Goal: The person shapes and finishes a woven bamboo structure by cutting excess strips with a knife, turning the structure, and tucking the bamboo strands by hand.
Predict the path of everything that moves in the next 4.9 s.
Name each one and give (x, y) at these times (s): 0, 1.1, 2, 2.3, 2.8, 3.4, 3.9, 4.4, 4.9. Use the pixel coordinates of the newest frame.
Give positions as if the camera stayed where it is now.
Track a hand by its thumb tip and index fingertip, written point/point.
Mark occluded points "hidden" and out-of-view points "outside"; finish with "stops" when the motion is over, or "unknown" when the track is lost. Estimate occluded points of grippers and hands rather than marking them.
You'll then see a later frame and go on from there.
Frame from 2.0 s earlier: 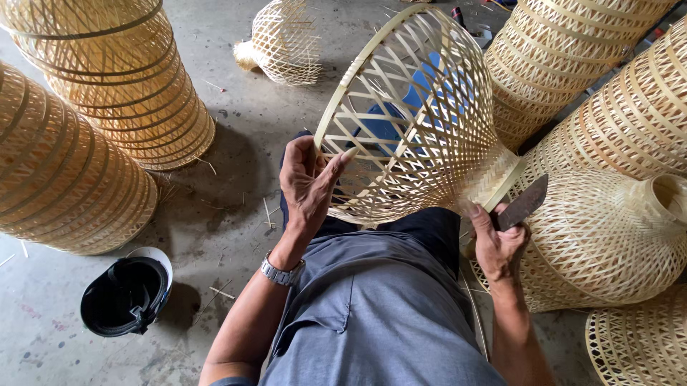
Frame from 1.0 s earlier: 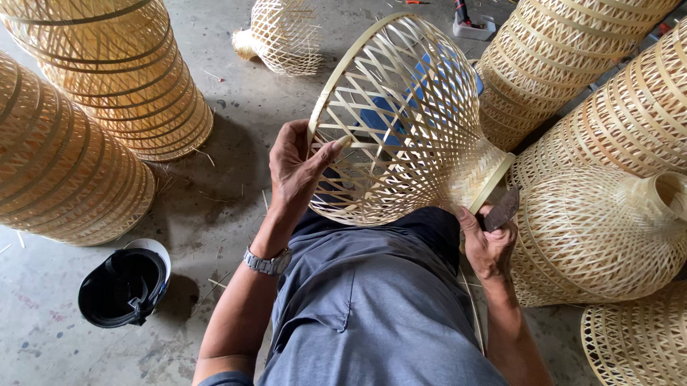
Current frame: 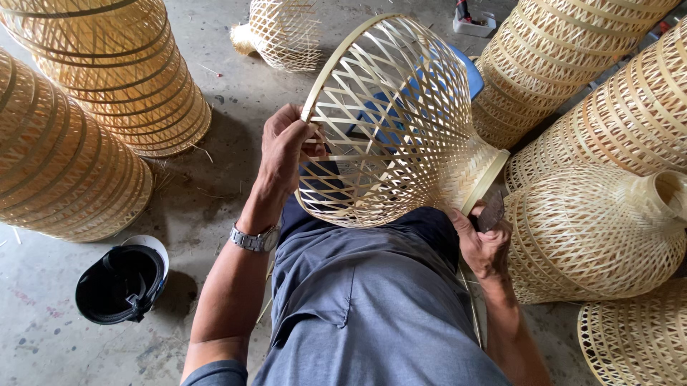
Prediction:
wooden-handled knife: (489, 214) (498, 202) (495, 200) (488, 200) (488, 207) (488, 219) (478, 217) (469, 230) (468, 230)
left hand: (310, 125)/(316, 122) (347, 163)/(332, 114) (343, 171)/(352, 146) (334, 166)/(346, 149) (330, 165)/(328, 147) (329, 146)/(310, 111) (322, 140)/(307, 123) (323, 151)/(292, 122) (311, 152)/(298, 126)
right hand: (452, 212)/(467, 227) (462, 201)/(477, 225) (458, 200)/(467, 216) (453, 201)/(463, 217) (453, 204)/(462, 210) (451, 211)/(468, 224) (452, 210)/(471, 224) (441, 230)/(463, 238) (443, 221)/(468, 240)

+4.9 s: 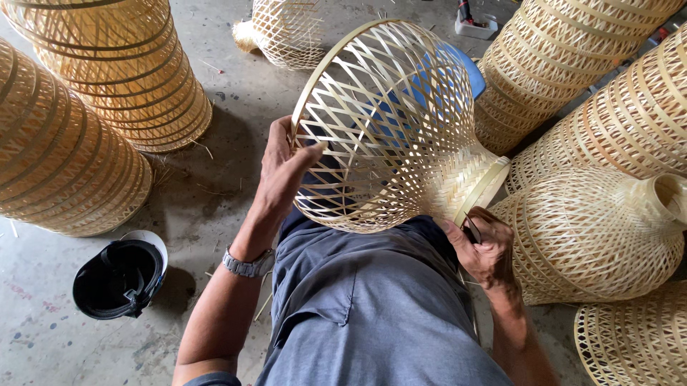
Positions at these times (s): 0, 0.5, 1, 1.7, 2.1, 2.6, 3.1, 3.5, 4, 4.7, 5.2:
open-weave bamboo lampshade: (394, 131) (396, 131) (425, 103) (425, 109) (425, 112) (418, 123) (413, 117) (424, 115) (418, 90) (410, 82) (406, 84)
wooden-handled knife: (472, 231) (485, 210) (525, 197) (520, 205) (514, 209) (510, 206) (512, 206) (523, 211) (569, 203) (424, 171) (441, 168)
left hand: (318, 148)/(305, 122) (319, 125)/(316, 119) (322, 140)/(326, 133) (329, 121)/(332, 102) (325, 121)/(327, 109) (342, 124)/(335, 107) (346, 137)/(324, 116) (329, 124)/(341, 120) (332, 127)/(340, 120) (343, 136)/(348, 124) (336, 140)/(340, 128)
right hand: (447, 220)/(472, 240) (459, 232)/(466, 231) (479, 200)/(491, 228) (478, 202)/(484, 222) (474, 203)/(484, 229) (472, 206)/(489, 232) (478, 209)/(484, 223) (495, 226)/(492, 204) (535, 201)/(539, 180) (423, 193)/(433, 152) (432, 183)/(449, 141)

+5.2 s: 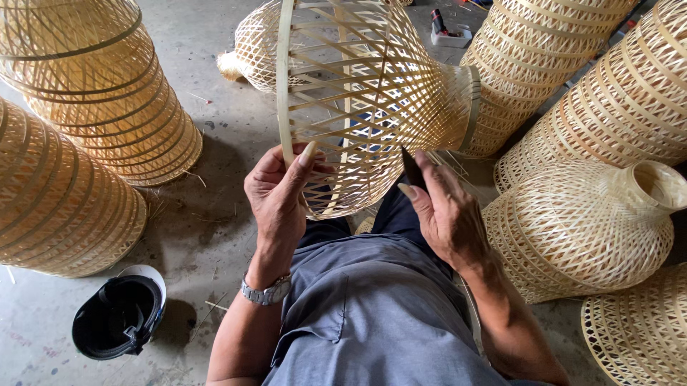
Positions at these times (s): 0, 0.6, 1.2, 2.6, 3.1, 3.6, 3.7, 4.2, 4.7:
open-weave bamboo lampshade: (368, 99) (366, 104) (368, 107) (369, 117) stops
wooden-handled knife: (413, 174) (414, 170) (407, 169) (379, 192) (361, 188) (378, 190) (377, 190) (371, 194) (361, 193)
left hand: (307, 158)/(312, 146) (292, 161)/(298, 150) (290, 161)/(297, 150) (299, 157)/(308, 150) (307, 166)/(315, 155) (302, 163)/(309, 153) (303, 162)/(310, 154) (304, 164)/(310, 153) (309, 165)/(317, 159)
right hand: (406, 189)/(417, 148) (402, 184)/(421, 126) (399, 186)/(413, 129) (374, 212)/(385, 155) (354, 212)/(353, 157) (372, 203)/(366, 165) (368, 204)/(367, 163) (369, 202)/(361, 165) (354, 212)/(360, 157)

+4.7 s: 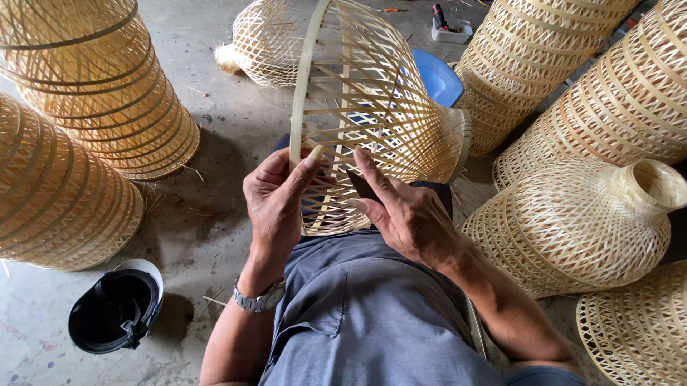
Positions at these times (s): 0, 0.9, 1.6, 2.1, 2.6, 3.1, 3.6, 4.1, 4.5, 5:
open-weave bamboo lampshade: (376, 116) (370, 120) (372, 118) (370, 133) (369, 149) (375, 94) (372, 95) (373, 113) (376, 126) (375, 128)
wooden-handled knife: (364, 188) (389, 177) (381, 182) (559, 202) (490, 178) (439, 160) (407, 147) (420, 161) (423, 172) (412, 172)
left hand: (312, 158)/(320, 153) (305, 160)/(311, 150) (296, 153)/(305, 144) (312, 112)/(322, 84) (345, 78)/(361, 49) (296, 72)/(295, 38) (295, 102)/(284, 68) (294, 110)/(289, 81) (303, 116)/(301, 91) (299, 121)/(297, 94)
right hand: (356, 207)/(364, 151) (383, 186)/(384, 152) (375, 203)/(384, 143) (390, 199)/(361, 167) (408, 115)/(401, 65) (422, 176)/(441, 127) (392, 160)/(419, 107) (398, 168)/(401, 129) (406, 182)/(403, 148) (404, 186)/(411, 144)

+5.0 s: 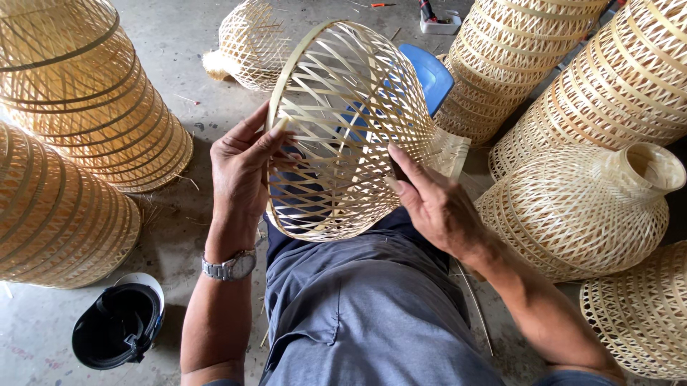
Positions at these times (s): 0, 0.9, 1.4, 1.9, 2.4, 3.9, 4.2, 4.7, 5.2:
open-weave bamboo lampshade: (357, 131) (354, 132) (356, 132) (343, 129) (334, 137) (326, 139) (320, 109) (325, 96) (324, 97)
wooden-handled knife: (398, 172) (409, 168) (415, 166) (408, 182) (387, 180) hidden (487, 140) (413, 157) (404, 148)
left hand: (280, 129)/(276, 102) (279, 130)/(275, 102) (280, 132)/(275, 103) (282, 71)/(294, 43) (308, 49)/(328, 26) (291, 56)/(308, 35) (243, 29)/(249, 22) (252, 40)/(250, 7) (252, 50)/(249, 11)
right hand: (392, 187)/(395, 144) (389, 179)/(392, 146) (410, 170)/(422, 128) (409, 208)/(397, 148) (391, 205)/(366, 146) (406, 194)/(375, 181) (476, 146)/(511, 101) (398, 165)/(423, 114) (389, 156)/(414, 104)

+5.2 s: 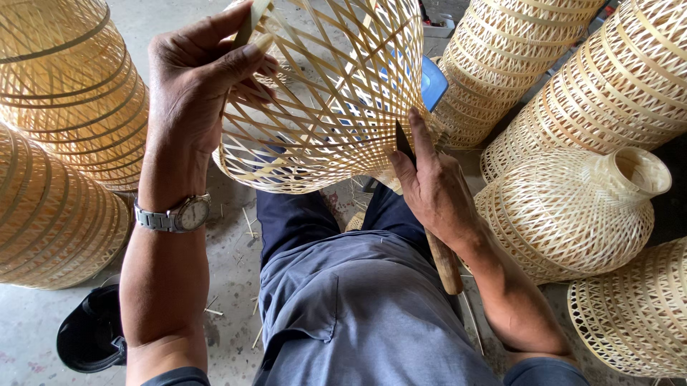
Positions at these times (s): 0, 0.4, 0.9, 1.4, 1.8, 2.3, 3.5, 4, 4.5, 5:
open-weave bamboo lampshade: (327, 94) (330, 97) (333, 101) (334, 99) (325, 110) (317, 95) (310, 81) (305, 88) (305, 94) (308, 101)
wooden-handled knife: (406, 148) (441, 256) (443, 259) (450, 262) (470, 266) (493, 251) (436, 243) (448, 248) (466, 254) (485, 244)
left hand: (257, 45)/(254, 6) (261, 51)/(262, 13) (269, 58)/(270, 23) (283, 59)/(280, 22) (272, 48)/(277, 22) (227, 35)/(235, 3) (231, 47)/(226, 5) (229, 51)/(223, 9) (230, 47)/(228, 9) (221, 36)/(230, 3)
right hand: (391, 156)/(417, 104) (392, 153)/(404, 114) (409, 152)/(411, 115) (411, 153)/(406, 131) (412, 166)/(419, 128) (471, 152)/(480, 120) (382, 140)/(395, 96) (394, 147)/(404, 107) (386, 157)/(383, 117) (445, 174)/(457, 124)

